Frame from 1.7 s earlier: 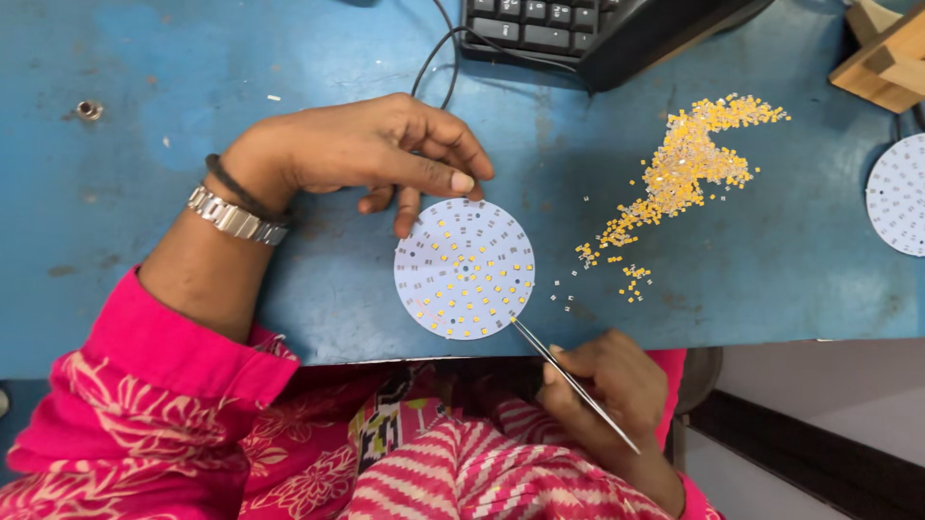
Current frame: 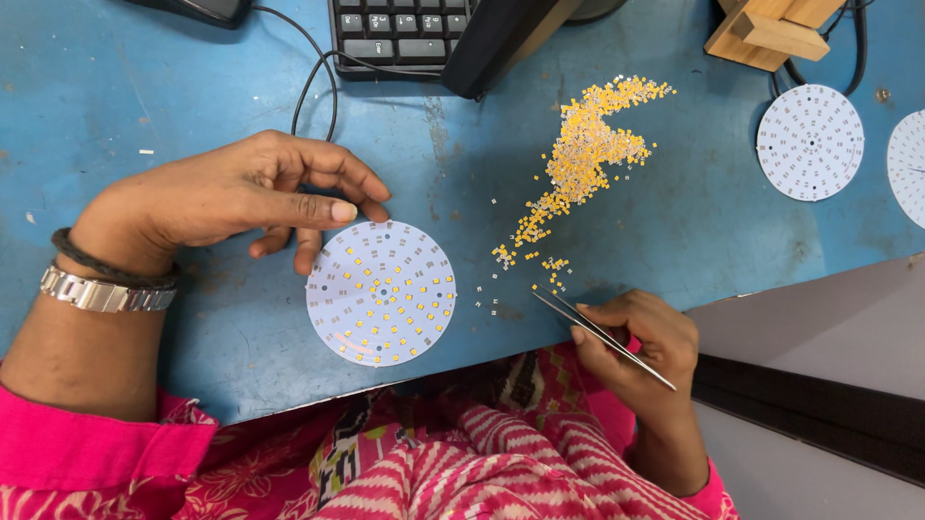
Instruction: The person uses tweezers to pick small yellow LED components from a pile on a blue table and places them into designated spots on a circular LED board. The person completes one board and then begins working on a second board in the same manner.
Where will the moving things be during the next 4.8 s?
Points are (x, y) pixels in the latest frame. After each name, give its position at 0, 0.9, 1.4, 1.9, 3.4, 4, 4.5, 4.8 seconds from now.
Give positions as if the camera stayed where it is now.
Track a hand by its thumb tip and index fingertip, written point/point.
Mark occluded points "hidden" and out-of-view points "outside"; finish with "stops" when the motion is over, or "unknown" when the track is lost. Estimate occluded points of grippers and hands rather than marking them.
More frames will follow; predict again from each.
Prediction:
round white LED board with yellow chips: (380, 293) (395, 281) (392, 283) (386, 288) (376, 331) (366, 342) (361, 352) (362, 352)
metal tweezers: (604, 339) (515, 388) (570, 351) (609, 335) (520, 357) (624, 327) (635, 341) (637, 338)
left hand: (342, 219)/(382, 201) (370, 203)/(402, 188) (362, 207)/(399, 188) (349, 213)/(387, 195) (424, 280)/(456, 259) (386, 264)/(431, 241) (350, 258)/(407, 239) (353, 257)/(410, 238)
right hand: (572, 324)/(588, 311) (489, 363)/(506, 362) (543, 329)/(559, 325) (586, 308)/(598, 306) (486, 357)/(493, 336) (590, 308)/(604, 299) (601, 328)/(620, 318) (602, 324)/(621, 316)

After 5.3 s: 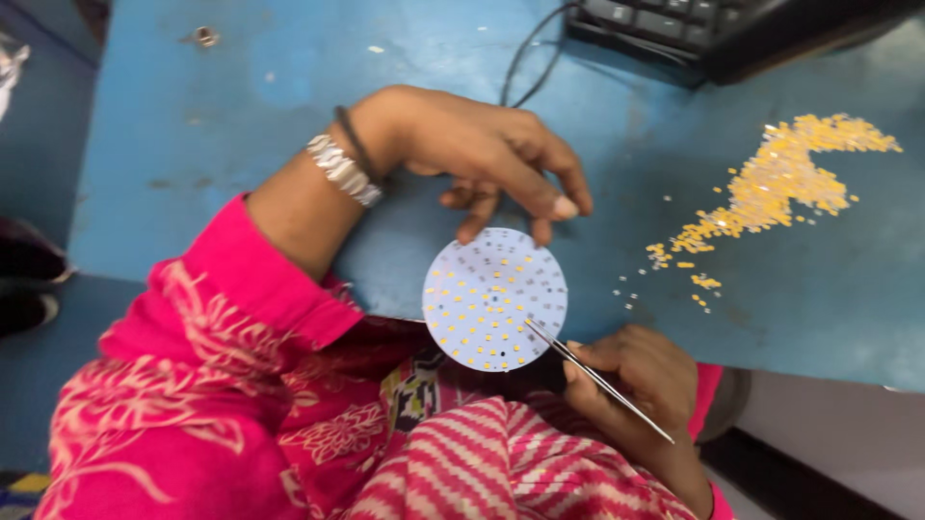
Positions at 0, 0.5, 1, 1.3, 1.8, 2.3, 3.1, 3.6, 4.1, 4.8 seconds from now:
round white LED board with yellow chips: (494, 299) (494, 298) (496, 297) (496, 298) (494, 298) (475, 313) (475, 311) stops
metal tweezers: (600, 381) (616, 373) (616, 383) (564, 399) (558, 398) (751, 395) (732, 394) (734, 385) stops
left hand: (558, 216)/(582, 217) (572, 221)/(587, 221) (574, 218)/(586, 217) (575, 217)/(588, 217) (573, 221)/(585, 217) (532, 237)/(567, 230) (527, 235)/(562, 231) (529, 234)/(564, 231) (532, 233)/(566, 228) (549, 235)/(575, 227)
right hand: (568, 365)/(589, 357) (580, 356)/(595, 342) (577, 363)/(594, 353) (542, 369)/(563, 375) (538, 362)/(556, 377) (723, 361)/(736, 364) (699, 368)/(721, 364) (707, 353)/(724, 350) (702, 354)/(721, 350) (711, 353)/(728, 349)

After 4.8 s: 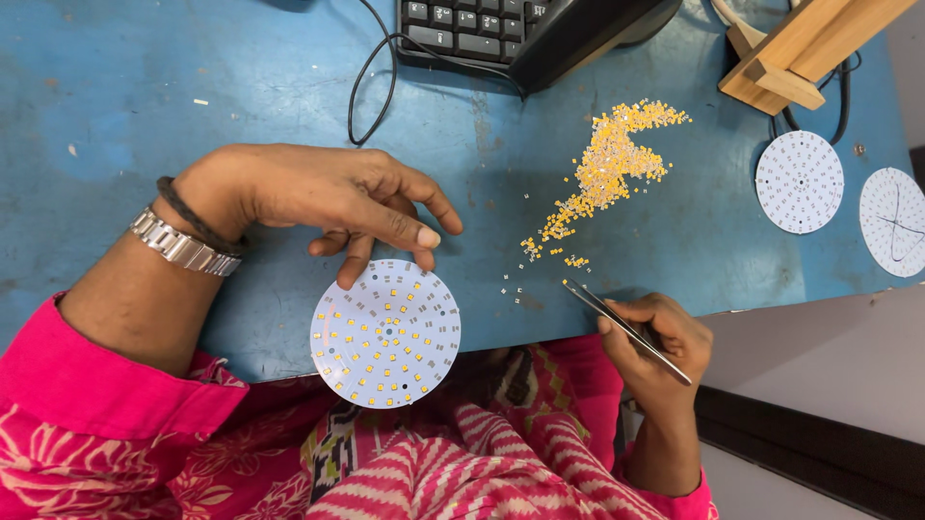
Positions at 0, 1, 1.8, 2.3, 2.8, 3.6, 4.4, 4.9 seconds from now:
metal tweezers: (627, 332) (538, 373) (556, 377) (617, 332) (616, 336) (541, 371) (630, 313) (618, 317)
left hand: (431, 247)/(459, 233) (442, 231)/(464, 223) (427, 239)/(457, 227) (411, 249)/(449, 236) (412, 248)/(449, 236) (436, 233)/(460, 226) (417, 247)/(451, 231) (415, 250)/(448, 236)
right hand: (606, 315)/(617, 307) (507, 364)/(520, 351) (532, 352)/(549, 351) (595, 308)/(605, 309) (587, 312)/(601, 308) (506, 366)/(521, 355) (597, 295)/(606, 288) (592, 298)/(603, 291)

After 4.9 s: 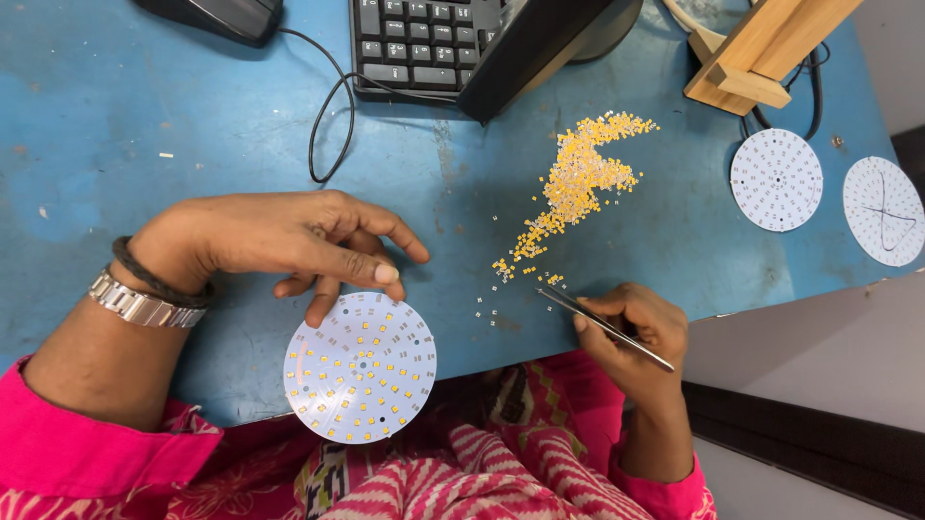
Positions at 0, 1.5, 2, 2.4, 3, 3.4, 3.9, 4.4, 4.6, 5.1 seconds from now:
round white LED board with yellow chips: (360, 367) (361, 365) (362, 364) (373, 354) (370, 358) (363, 365) (363, 364) (376, 353) stops
metal tweezers: (606, 328) (605, 332) (601, 335) (548, 368) (581, 340) (611, 309) (608, 306) (561, 359) (535, 387) (526, 402)
left hand: (388, 279)/(426, 260) (384, 276)/(429, 256) (391, 278)/(428, 254) (406, 265)/(436, 253) (400, 269)/(439, 250) (396, 279)/(429, 254) (395, 278)/(430, 255) (406, 262)/(436, 250) stops
right hand: (579, 311)/(589, 303) (576, 319)/(589, 310) (572, 324)/(585, 313) (517, 367)/(529, 351) (544, 335)/(554, 321) (586, 296)/(594, 286) (583, 294)/(592, 283) (530, 357)/(540, 344) (501, 389)/(515, 371) (494, 397)/(507, 386)

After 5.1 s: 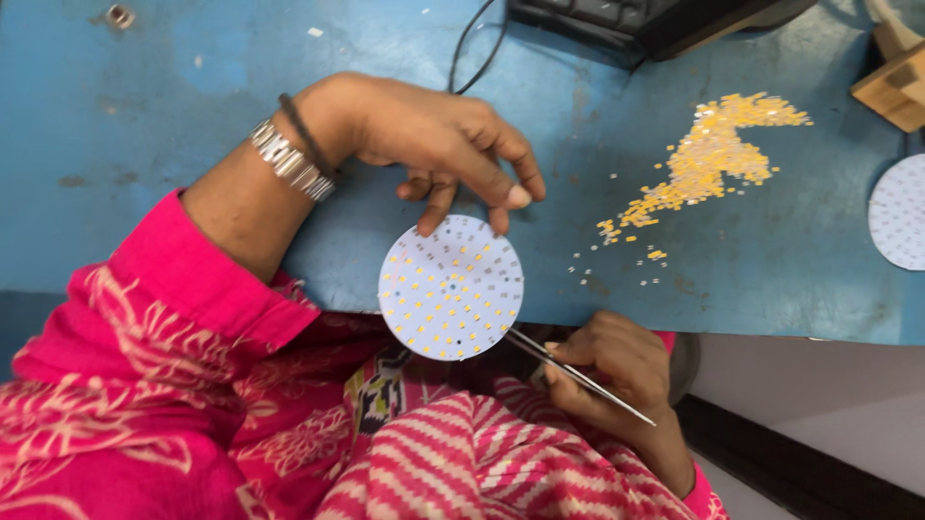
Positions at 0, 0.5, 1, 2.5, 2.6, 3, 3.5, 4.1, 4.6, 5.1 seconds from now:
metal tweezers: (581, 376) (672, 312) (678, 308) (554, 407) (555, 407) (674, 312) (663, 313) (669, 319) (605, 333) (589, 338)
left hand: (509, 203)/(530, 203) (498, 216)/(523, 205) (495, 216)/(521, 206) (521, 202)/(535, 197) (514, 203)/(535, 199) (496, 211)/(527, 206) (496, 218)/(521, 205) (499, 211)/(530, 204) (529, 225)/(547, 223) (525, 228)/(543, 223)
right hand: (549, 363)/(566, 355) (651, 288)/(665, 285) (659, 283)/(672, 277) (529, 380)/(546, 378) (535, 377)/(551, 374) (656, 283)/(667, 284) (644, 287)/(660, 283) (646, 291)/(659, 284) (569, 330)/(579, 314) (557, 340)/(568, 322)

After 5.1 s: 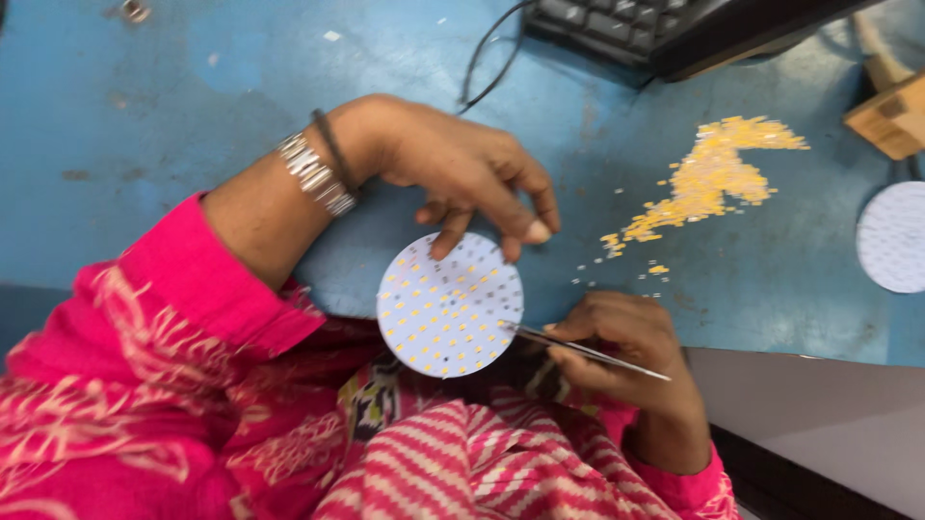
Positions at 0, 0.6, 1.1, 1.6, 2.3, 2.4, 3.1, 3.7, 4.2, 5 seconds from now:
metal tweezers: (585, 351) (630, 329) (612, 316) (615, 317) (588, 339) (586, 339) (626, 319) (631, 327) (600, 359) (633, 322)
right hand: (553, 352)/(565, 334) (607, 305)/(618, 299) (587, 296)/(599, 288) (586, 303)/(599, 290) (556, 340)/(567, 322) (553, 338)/(564, 319) (596, 309)/(609, 293) (596, 315)/(607, 305) (563, 362)/(577, 341) (603, 307)/(615, 295)

